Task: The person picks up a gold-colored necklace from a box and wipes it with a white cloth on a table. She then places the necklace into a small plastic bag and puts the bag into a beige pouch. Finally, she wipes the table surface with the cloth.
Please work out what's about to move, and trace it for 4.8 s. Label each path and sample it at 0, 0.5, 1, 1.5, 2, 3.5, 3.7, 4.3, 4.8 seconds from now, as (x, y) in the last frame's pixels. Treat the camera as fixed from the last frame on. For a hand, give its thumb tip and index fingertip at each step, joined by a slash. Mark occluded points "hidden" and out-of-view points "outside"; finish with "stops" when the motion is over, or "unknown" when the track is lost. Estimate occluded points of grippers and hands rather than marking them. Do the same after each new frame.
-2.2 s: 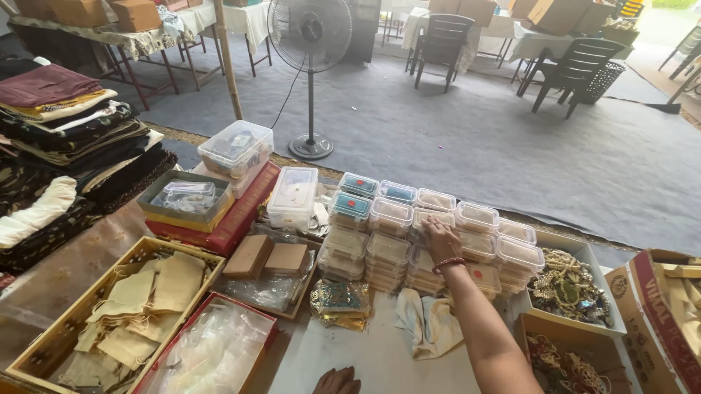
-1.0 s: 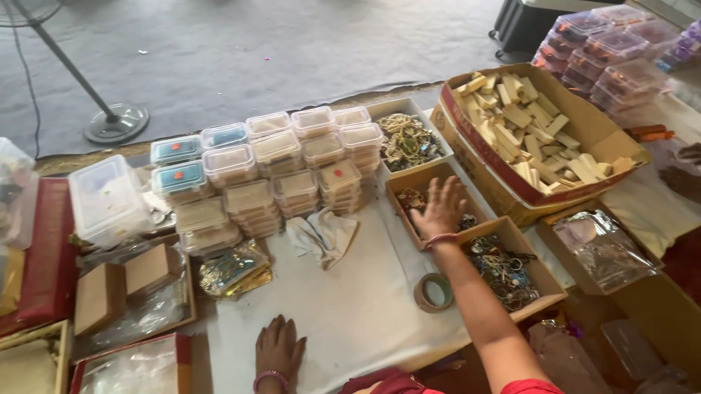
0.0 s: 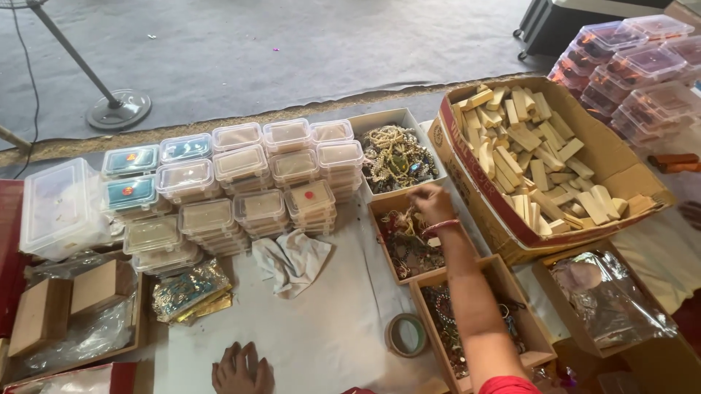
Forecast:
gold multi-strand necklace: hidden hidden hidden hidden (363, 210) (363, 210) (363, 210) (363, 210) (391, 221)
left hand: (265, 360)/(248, 344) (263, 349)/(247, 336) (266, 330)/(245, 312) (266, 328)/(246, 309) (268, 331)/(247, 311) (264, 332)/(244, 313) (266, 333)/(245, 313) stops
right hand: (409, 194)/(408, 193) (424, 201)/(424, 195) (411, 217)/(411, 210) (418, 256)/(418, 253) (457, 227)/(456, 227) (427, 249)/(428, 242) (421, 247)/(421, 239) (430, 249)/(428, 235) (422, 244)/(429, 232)

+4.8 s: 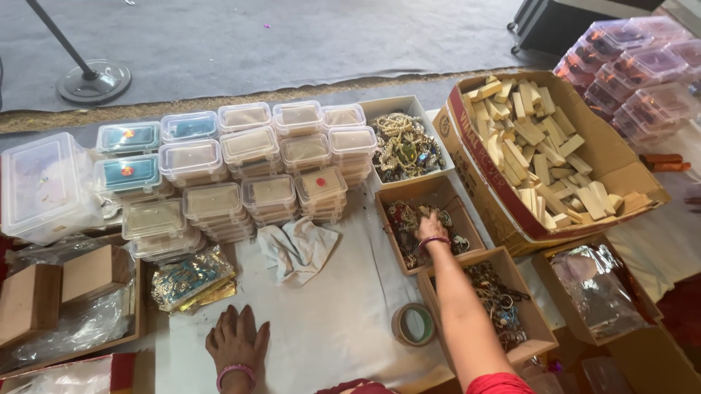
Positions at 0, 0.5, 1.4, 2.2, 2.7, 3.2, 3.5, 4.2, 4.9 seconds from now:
gold multi-strand necklace: (411, 217) (425, 202) (230, 378) (276, 327) (333, 297) (334, 303) (314, 312) (288, 367) (268, 340)
thin grey chain: hidden hidden (298, 329) (345, 287) (428, 218) hidden hidden hidden hidden
left hand: (266, 326)/(244, 306) (264, 323)/(242, 303) (222, 334)/(216, 323) (257, 368)/(267, 345) (258, 353)/(259, 350) (249, 335)/(251, 326) (254, 352)/(249, 341) (275, 390)/(270, 382) (222, 363)/(210, 348)
right hand: (416, 234)/(422, 222) (451, 182)/(447, 180) (298, 285)/(292, 264) (362, 270)/(362, 265) (442, 197)/(441, 194) (362, 286)/(357, 265) (308, 338)/(303, 331) (328, 305)/(323, 304) (299, 340)/(297, 329)

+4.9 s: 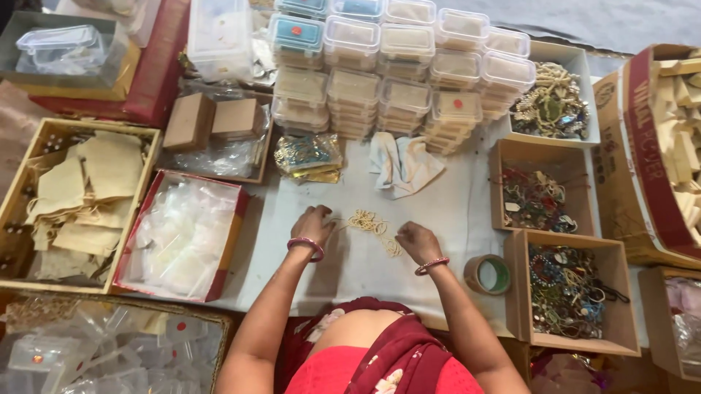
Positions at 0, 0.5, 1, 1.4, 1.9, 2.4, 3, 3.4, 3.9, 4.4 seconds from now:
gold multi-strand necklace: (370, 225) (378, 225) (387, 204) (384, 192) (392, 203) (385, 219) (382, 224) (379, 222) (381, 217) (403, 219)
white cloth: (404, 164) (404, 164) (404, 164) (404, 164) (404, 164) (404, 164) (377, 177) (418, 205) (373, 189) (383, 204)
left hand: (334, 224)/(328, 210) (367, 224)/(359, 219) (382, 204)/(386, 197) (352, 177)/(356, 173) (394, 191)/(398, 185) (357, 212)/(355, 210) (351, 214)/(350, 214) stops
right hand: (398, 235)/(399, 226) (398, 250)/(406, 248) (389, 215)/(394, 185) (404, 200)/(402, 197) (378, 211)/(374, 205) (415, 225)/(416, 217) (377, 191)/(386, 181) (403, 231)/(402, 209) (386, 204)/(372, 189) (387, 229)/(373, 209)

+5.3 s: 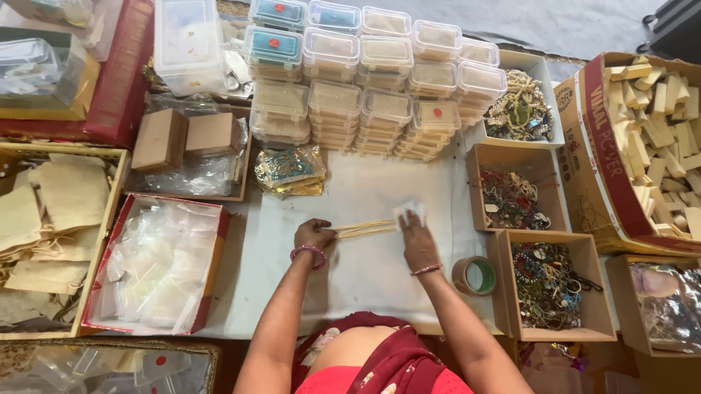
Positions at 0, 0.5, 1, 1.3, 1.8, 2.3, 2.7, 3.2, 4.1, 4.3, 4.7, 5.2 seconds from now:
gold multi-strand necklace: (367, 229) (364, 229) (379, 225) (364, 229) (361, 228) (405, 200) (368, 211) (357, 223) (377, 212) (347, 225) (375, 211) (350, 224)
white cloth: (410, 213) (380, 215) (347, 218) (407, 211) (384, 212) (443, 217) (410, 206) (397, 202) (351, 203) (359, 199) (340, 209) (384, 197)
left hand: (334, 233)/(330, 225) (332, 233)/(329, 227) (331, 232)/(328, 229) (332, 232)/(331, 228) (331, 232)/(330, 229) (406, 183)/(405, 177) (336, 241)/(337, 238) (331, 243)/(327, 241) (324, 234)/(318, 228) (322, 235)/(317, 230) (322, 233)/(318, 229) (326, 238)/(320, 230)
right hand: (413, 236)/(401, 215) (385, 239)/(372, 218) (352, 244)/(339, 224) (405, 235)/(396, 211) (387, 236)/(378, 212) (434, 234)/(438, 215) (398, 231)/(393, 209) (399, 222)/(391, 205) (355, 224)/(341, 208) (358, 224)/(347, 206) (348, 229)/(337, 214) (386, 220)/(374, 201)

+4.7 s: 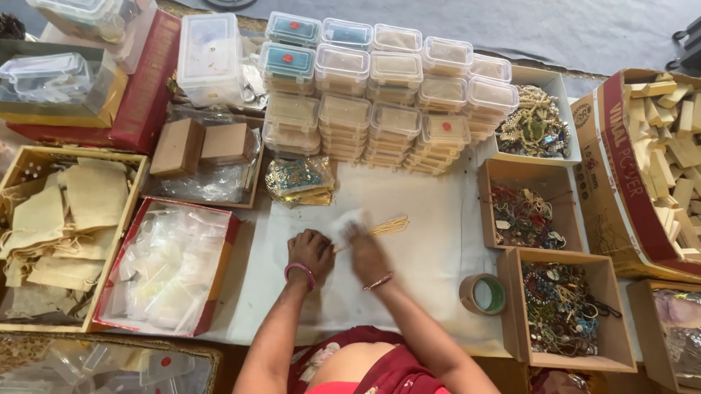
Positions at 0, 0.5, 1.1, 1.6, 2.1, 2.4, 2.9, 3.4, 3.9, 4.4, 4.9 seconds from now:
gold multi-strand necklace: (384, 228) (359, 240) (388, 226) (360, 236) (358, 239) (358, 241) (364, 237) (363, 238) (388, 240) (367, 242) (357, 245)
white cloth: (349, 224) (393, 214) (358, 229) (407, 215) (385, 217) (385, 218) (409, 219) (412, 220) (352, 239) (404, 216) (371, 226)
right hand: (357, 245)/(346, 229) (395, 237)/(384, 217) (368, 252)/(347, 237) (401, 229)/(396, 223) (385, 240)/(374, 223) (379, 235)/(375, 225) (404, 233)/(398, 225) (405, 237)/(401, 233) (366, 253)/(355, 242) (408, 236)/(396, 221) (378, 243)/(370, 232)

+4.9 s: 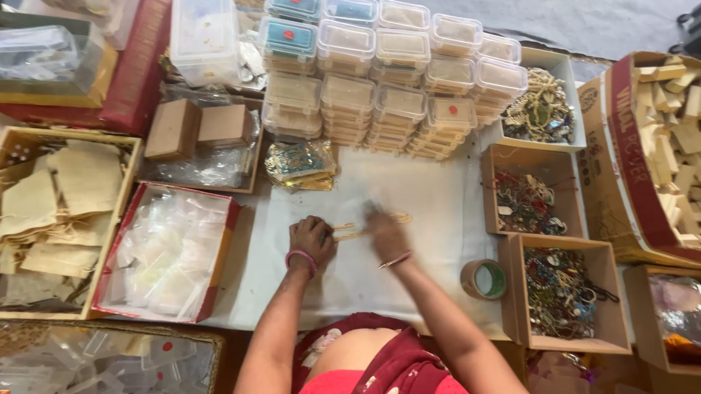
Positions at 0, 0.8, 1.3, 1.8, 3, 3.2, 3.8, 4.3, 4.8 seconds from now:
gold multi-strand necklace: (356, 230) (350, 229) (382, 223) (389, 232) (361, 230) stops
white cloth: (370, 210) (368, 213) (442, 209) (442, 212) (407, 207) (377, 208) (389, 208) (413, 210) (405, 209)
left hand: (329, 237)/(330, 233) (328, 232)/(320, 228) (357, 216)/(349, 220) (350, 245)/(360, 244) (331, 235)/(329, 222) (332, 235)/(328, 226) (332, 237)/(327, 228) (330, 235)/(327, 230) (330, 237)/(325, 234)
right hand: (377, 228)/(369, 216) (365, 235)/(356, 222) (435, 231)/(432, 212) (438, 232)/(431, 213) (403, 228)/(397, 210) (378, 225)/(368, 210) (386, 225)/(377, 210) (408, 230)/(398, 210) (401, 230)/(390, 211)

